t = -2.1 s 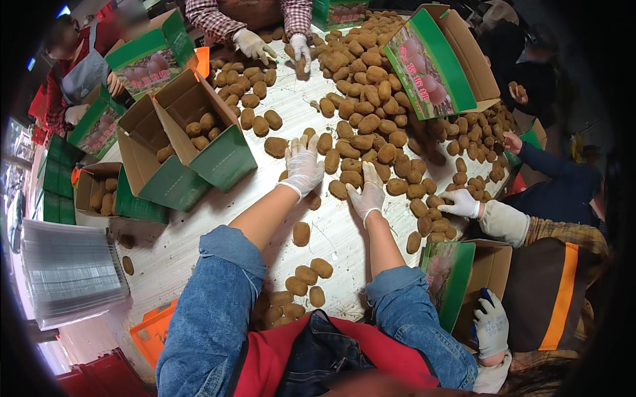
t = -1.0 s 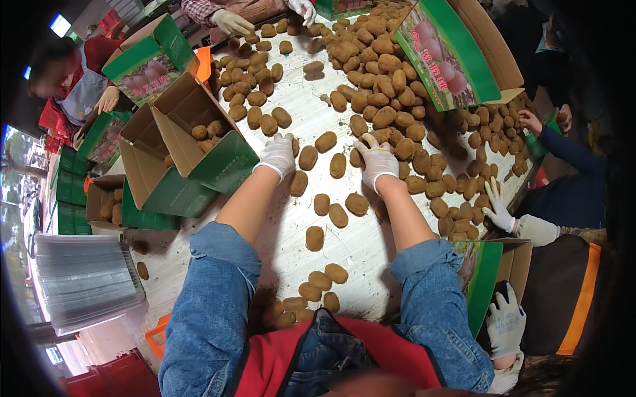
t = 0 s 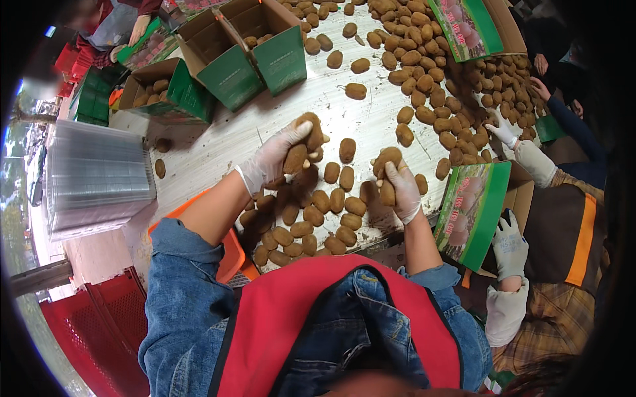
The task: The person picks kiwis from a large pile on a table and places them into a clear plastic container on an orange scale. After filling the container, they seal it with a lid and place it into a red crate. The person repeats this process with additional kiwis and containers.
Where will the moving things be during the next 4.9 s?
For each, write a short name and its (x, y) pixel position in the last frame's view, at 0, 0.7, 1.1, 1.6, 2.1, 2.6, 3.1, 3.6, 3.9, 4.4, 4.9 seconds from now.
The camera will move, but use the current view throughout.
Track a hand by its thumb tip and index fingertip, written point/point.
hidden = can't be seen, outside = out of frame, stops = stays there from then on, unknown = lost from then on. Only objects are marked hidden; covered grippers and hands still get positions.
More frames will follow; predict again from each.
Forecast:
handful of brown kiwis: (303, 142) (325, 201) (251, 24) hidden hidden hidden hidden hidden hidden hidden hidden
handful of brown kiwis: (388, 171) (344, 207) hidden hidden hidden hidden hidden hidden hidden hidden hidden
handful of brown kiwis: hidden hidden hidden (326, 177) (339, 139) (330, 133) (319, 127) (311, 152) (327, 99) (340, 106) (260, 29)
handful of brown kiwis: hidden hidden hidden hidden hidden hidden (385, 136) (390, 104) (362, 84) (343, 78) hidden
left hand: (308, 128)/(322, 129) (312, 177)/(342, 177) (224, 4)/(256, 5) (325, 187)/(332, 168) (353, 127)/(353, 138) (381, 172)/(380, 166) (321, 120)/(338, 110) (311, 162)/(312, 151) (328, 116)/(330, 101) (346, 122)/(345, 106) (246, 1)/outside
right hand: (385, 163)/(378, 156) (348, 191)/(348, 168) (387, 216)/(381, 209) (391, 214)/(391, 206) (363, 211)/(367, 194) (367, 212)/(373, 203) (387, 146)/(393, 127) (393, 99)/(389, 102) (354, 86)/(366, 84) (338, 87)/(346, 74) (291, 31)/(311, 10)

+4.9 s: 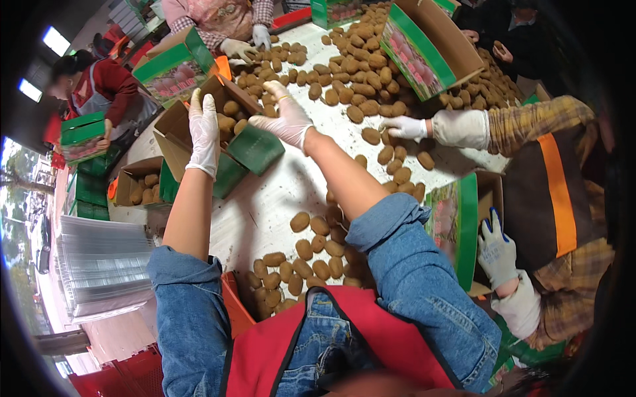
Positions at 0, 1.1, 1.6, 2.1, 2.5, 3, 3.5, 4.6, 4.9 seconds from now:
handful of brown kiwis: hidden hidden (398, 172) (377, 217) (351, 202) (308, 162) (233, 117) hidden hidden
left hand: (211, 93)/(203, 86) (359, 233)/(360, 230) (386, 189)/(382, 184) (375, 232)/(373, 215) (348, 194)/(359, 186) (295, 164)/(307, 144) (287, 129)/(282, 106) (361, 200)/(352, 181) (361, 194)/(351, 173)
right hand: (258, 119)/(272, 90) (394, 252)/(395, 239) (404, 174)/(407, 163) (367, 206)/(379, 196) (369, 184)/(356, 178) (382, 186)/(371, 177) (393, 199)/(391, 192) (411, 144)/(417, 143) (393, 170)/(405, 157)

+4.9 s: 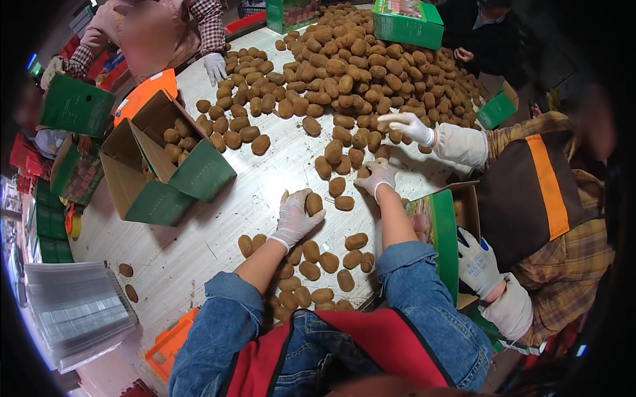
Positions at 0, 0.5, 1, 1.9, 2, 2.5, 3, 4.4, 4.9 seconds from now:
handful of brown kiwis: (313, 203) (340, 176) (321, 191) (156, 193) (179, 205) (167, 131) hidden hidden hidden
brown kiwi: hidden hidden hidden hidden hidden (380, 246) (371, 287) hidden hidden
handful of brown kiwis: hidden hidden hidden hidden hidden hidden (289, 254) (304, 245) (265, 283)
left hand: (323, 213)/(310, 192) (345, 189)/(336, 166) (326, 197)/(318, 180) (150, 182)/(156, 173) (174, 192)/(179, 183) (164, 119)/(140, 105) (297, 263)/(295, 246) (313, 252)/(310, 237) (273, 285)/(266, 266)
right hand: (356, 182)/(368, 166) (351, 196)/(357, 175) (324, 203)/(328, 188) (161, 177)/(158, 134) (196, 226)/(186, 188) (381, 246)/(376, 253) (367, 288)/(366, 279) (414, 349)/(411, 346) (347, 306)/(350, 289)

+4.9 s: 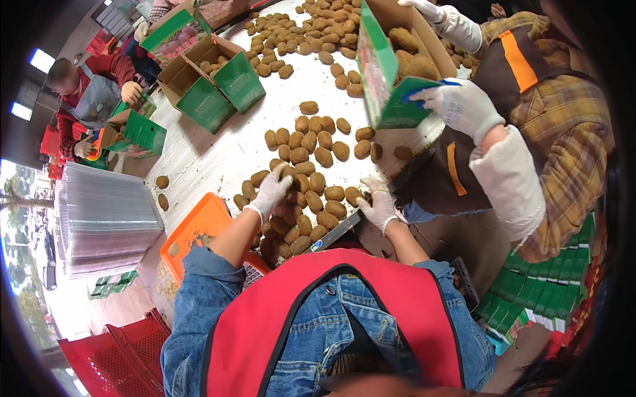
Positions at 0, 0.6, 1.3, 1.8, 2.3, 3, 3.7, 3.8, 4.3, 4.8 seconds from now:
handful of brown kiwis: hidden hidden hidden hidden hidden (258, 213) (272, 141) (288, 134) (257, 150) (294, 134)
left hand: (292, 176)/(287, 161) (312, 140)/(308, 127) (333, 148)/(331, 123) (259, 200)/(261, 179) (271, 230)/(265, 210) (265, 211)/(256, 206) (278, 140)/(275, 131) (291, 136)/(287, 123) (252, 125)/(256, 126) (292, 132)/(288, 118)
right hand: (360, 202)/(363, 184) (391, 162)/(400, 141) (331, 168)/(341, 140) (383, 184)/(387, 164) (343, 188)/(339, 164) (355, 172)/(357, 157) (367, 183)/(373, 163) (366, 184)/(374, 165) (368, 168)/(373, 153) (332, 146)/(328, 135)

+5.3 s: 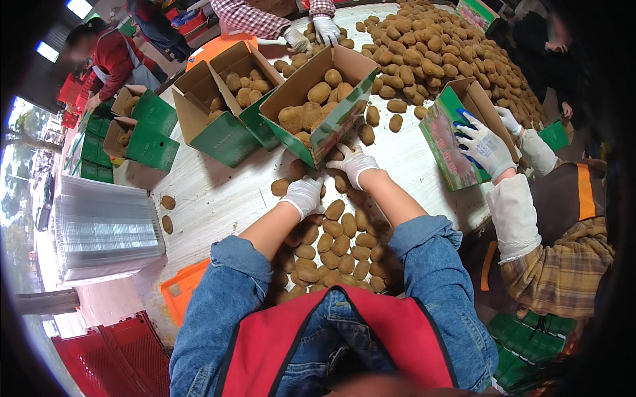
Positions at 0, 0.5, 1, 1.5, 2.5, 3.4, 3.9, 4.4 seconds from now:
handful of brown kiwis: (322, 182) (321, 185) (330, 79) (319, 90) hidden hidden hidden hidden
handful of brown kiwis: hidden hidden hidden (306, 174) (239, 277) (341, 249) (500, 125) hidden
left hand: (321, 209)/(319, 186) (318, 210)/(319, 177) (287, 87)/(276, 73) (314, 187)/(300, 160) (223, 262)/(240, 254) (333, 254)/(325, 231) (278, 296)/(272, 277) (328, 293)/(313, 268)
right hand: (350, 171)/(332, 164) (343, 192)/(331, 173) (336, 88)/(349, 58) (392, 208)/(394, 198) (338, 209)/(342, 194) (355, 263)/(343, 239) (499, 122)/(509, 117) (323, 287)/(311, 262)

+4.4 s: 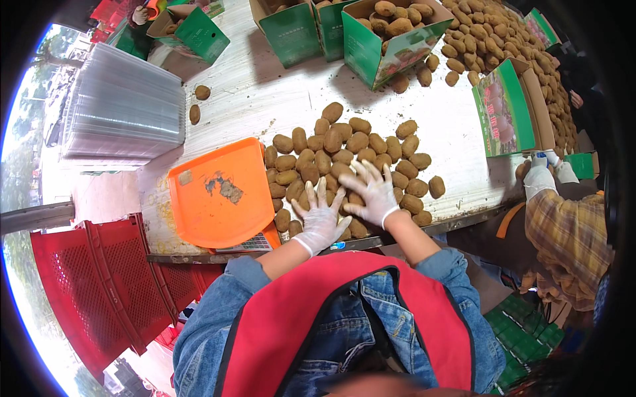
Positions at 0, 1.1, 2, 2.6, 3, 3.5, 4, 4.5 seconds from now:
clear plastic clamshell container: hidden hidden hidden hidden hidden (233, 180) (214, 187) (212, 187)
handful of brown kiwis: hidden (356, 150) (398, 108) (434, 121) (447, 142) (430, 203) (426, 197) (371, 171)
left hand: (348, 220)/(341, 188) (87, 87)/(84, 90) (89, 95)/(90, 103) unknown
right hand: (348, 210)/(344, 178) (353, 160)/(356, 139) (413, 112)/(395, 102) (431, 121)/(429, 112) (442, 138)/(440, 133) (421, 205)/(422, 197) (426, 207)/(427, 190) (356, 202)/(360, 182)

